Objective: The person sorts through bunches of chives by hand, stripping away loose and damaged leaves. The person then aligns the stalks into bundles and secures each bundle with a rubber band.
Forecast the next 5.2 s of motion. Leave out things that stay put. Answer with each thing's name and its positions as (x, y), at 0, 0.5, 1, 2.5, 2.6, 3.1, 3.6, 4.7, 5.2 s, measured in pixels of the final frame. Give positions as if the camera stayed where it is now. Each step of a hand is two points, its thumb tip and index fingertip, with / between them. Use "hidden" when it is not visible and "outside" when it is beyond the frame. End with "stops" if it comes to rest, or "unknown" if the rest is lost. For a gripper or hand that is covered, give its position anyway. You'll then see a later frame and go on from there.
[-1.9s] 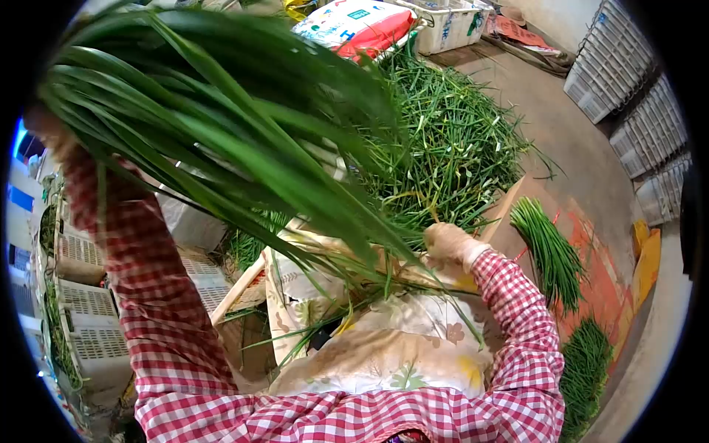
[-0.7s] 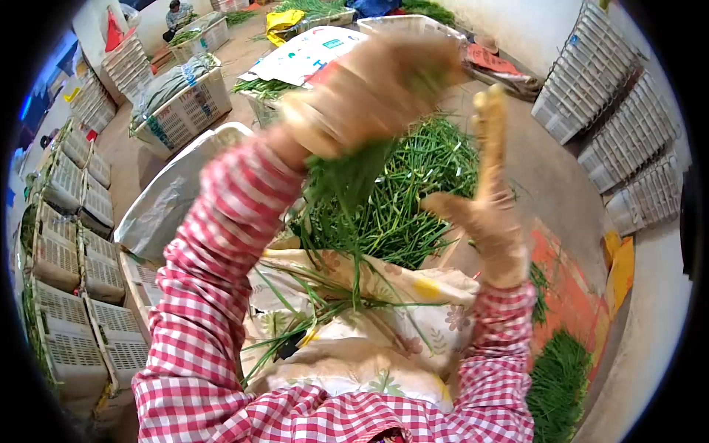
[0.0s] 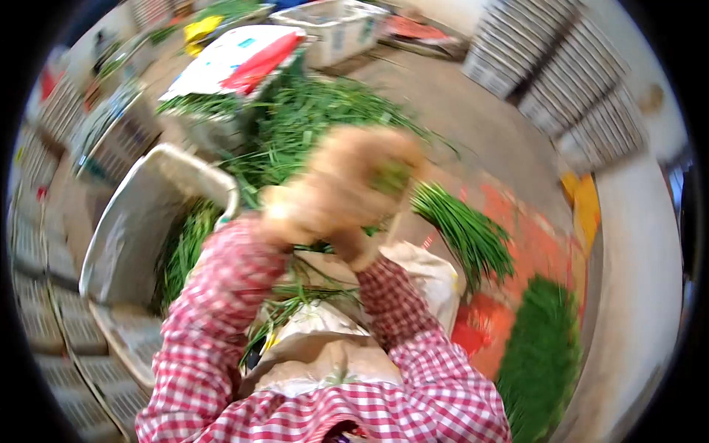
bunch of trimmed chives: (371, 183) (495, 106) (514, 282) (481, 281) (480, 281) (478, 282) (479, 278) (484, 276) (474, 284)
left hand: (396, 191)/(405, 152) (451, 32)/(462, 6) (388, 232)/(386, 234) (459, 246)/(464, 243) (459, 248)/(462, 244) (451, 220)/(452, 220) (453, 242)/(464, 237) (445, 179)/(447, 176) (467, 205)/(467, 205)
right hand: (288, 227)/(340, 147) (485, 141)/(518, 70) (509, 282)/(526, 271) (475, 274)/(484, 268) (475, 274)/(484, 268) (472, 274)/(480, 268) (469, 269)/(480, 268) (472, 282)/(485, 272) (461, 288)/(474, 278)

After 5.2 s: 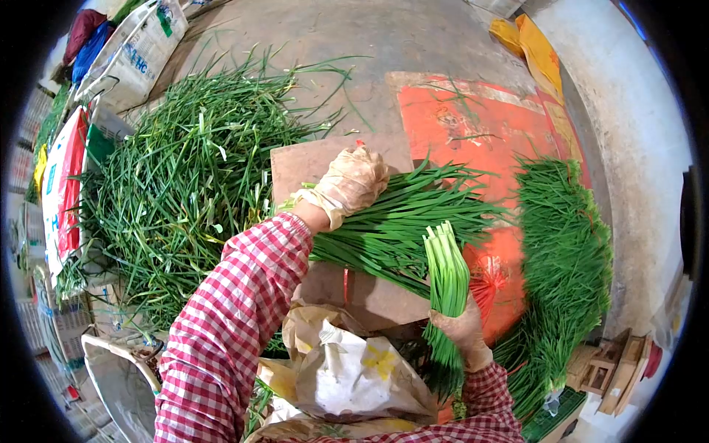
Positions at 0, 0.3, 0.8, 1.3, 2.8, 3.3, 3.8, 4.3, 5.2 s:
bunch of trimmed chives: (449, 293) (455, 301) (441, 311) (440, 314) (432, 300) (423, 306) (428, 306) (453, 319) (443, 310)
left hand: (378, 182)/(378, 180) (422, 103)/(417, 115) (375, 189)/(377, 177) (415, 95)/(410, 101) (365, 412)/(368, 394) (70, 311)/(65, 302) (352, 300)/(340, 304) (233, 285)/(221, 260) (329, 190)/(314, 192)
right hand: (430, 313)/(445, 282) (452, 309)/(451, 291) (422, 332)/(436, 303) (421, 331)/(435, 308) (419, 311)/(428, 292) (414, 320)/(433, 294) (415, 316)/(436, 290) (435, 334)/(445, 310) (425, 330)/(440, 305)

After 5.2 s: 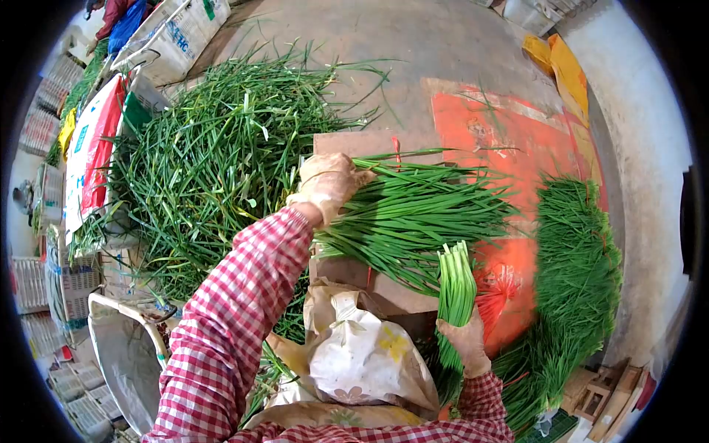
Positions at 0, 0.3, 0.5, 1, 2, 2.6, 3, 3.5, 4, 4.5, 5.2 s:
bunch of trimmed chives: (456, 305) (457, 304) (456, 304) (471, 312) (466, 316) (465, 316) (465, 317) (470, 318) (528, 318) (524, 280) (375, 205)
stack of aligned chives: (404, 216) (404, 216) (404, 216) (404, 216) (414, 208) (409, 176) (410, 174) (413, 186) (422, 215) (402, 209) (394, 206)
left hand: (367, 176)/(351, 177) (389, 164)/(384, 174) (272, 153)/(277, 174) (334, 251)/(348, 222) (357, 270)/(377, 182) (373, 162)/(362, 168) (378, 164)/(361, 167) (374, 190)/(361, 190) (366, 256)/(383, 210) (347, 248)/(346, 170) (302, 249)/(308, 249)
right hand: (437, 321)/(454, 299) (439, 319)/(454, 299) (438, 320)/(453, 302) (454, 327)/(466, 309) (446, 330)/(460, 312) (450, 328)/(459, 313) (448, 329)/(458, 314) (450, 332)/(460, 318) (516, 321)/(527, 309) (503, 293)/(518, 275) (366, 243)/(388, 160)

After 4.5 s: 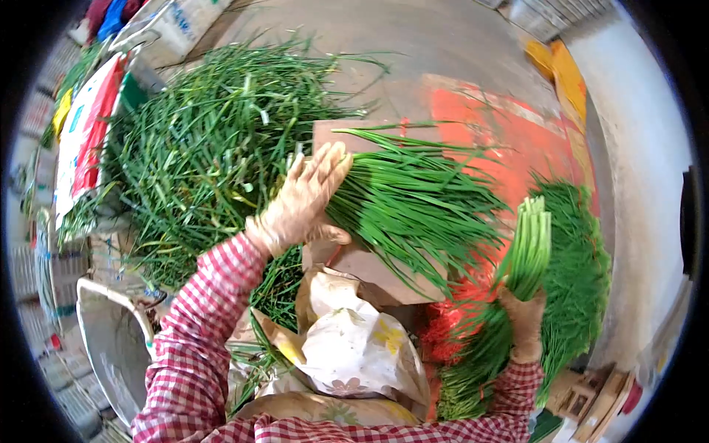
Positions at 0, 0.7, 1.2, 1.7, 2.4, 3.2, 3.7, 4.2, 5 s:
bunch of trimmed chives: (518, 277) (376, 194) (381, 188) hidden hidden hidden hidden hidden hidden
stack of aligned chives: (404, 199) (395, 196) (403, 193) (407, 193) (403, 204) (401, 198) (398, 196) (360, 194) (374, 171)
white plastic crate with liner: (120, 349) (120, 349) (120, 349) (120, 349) (120, 349) (120, 349) (120, 349) (120, 349) (131, 398)
left hand: (346, 236)/(351, 157) (298, 237)/(304, 237) (342, 202)/(346, 186) (373, 145)/(365, 120) (393, 172)/(387, 169) (291, 152)/(310, 147) (332, 266)/(334, 243) (222, 347)/(209, 320) (164, 343)/(157, 343)
right hand: (497, 288)/(512, 272) (364, 232)/(391, 151) (355, 225)/(382, 158) (358, 219)/(392, 157) (383, 182)/(415, 131) (364, 218)/(401, 161) (354, 223)/(380, 160) (363, 224)/(366, 185) (128, 344)/(110, 323)

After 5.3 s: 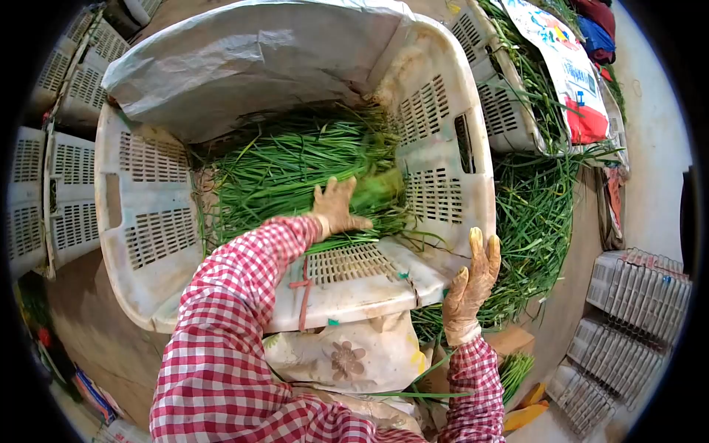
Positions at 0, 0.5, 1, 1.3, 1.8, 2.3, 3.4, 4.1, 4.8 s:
white plastic crate with liner: (294, 177) (299, 166) (311, 157) (316, 158) (343, 165) (332, 162) (282, 273) stops
bunch of untrimmed chives: hidden hidden (326, 203) (334, 210) (343, 214) (293, 190) hidden (566, 392) (604, 336)
left hand: (371, 227)/(350, 177) (365, 220)/(352, 177) (359, 215)/(349, 164) (364, 229)/(354, 184) (370, 243)/(358, 189) (298, 192)/(299, 173) unknown
right hand: (462, 267)/(479, 233) (465, 268)/(471, 233) (465, 268)/(462, 238) (464, 267)/(460, 238) stops

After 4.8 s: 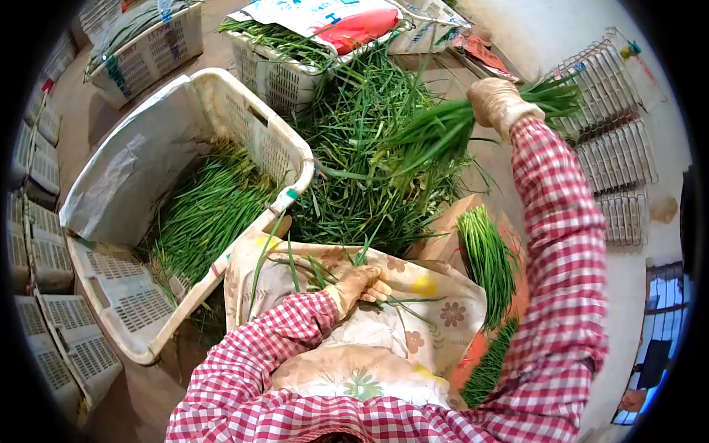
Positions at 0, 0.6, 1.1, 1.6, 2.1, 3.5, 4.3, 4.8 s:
bunch of untrimmed chives: (471, 116) (490, 135) (416, 208) (330, 237) (290, 316) (288, 335) (283, 334) hidden
left hand: (377, 267)/(385, 278) (390, 256)/(401, 267) (402, 204)/(447, 192) (273, 335)/(293, 275) (266, 382)/(279, 370) (268, 377)/(278, 364) (275, 384)/(276, 327) unknown
right hand: (486, 98)/(488, 98) (485, 116)/(483, 117) (414, 301)/(439, 254) (461, 304)/(386, 266) (403, 204)/(386, 210) (357, 288)/(359, 279) (353, 320)/(368, 308) (392, 237)/(390, 173)

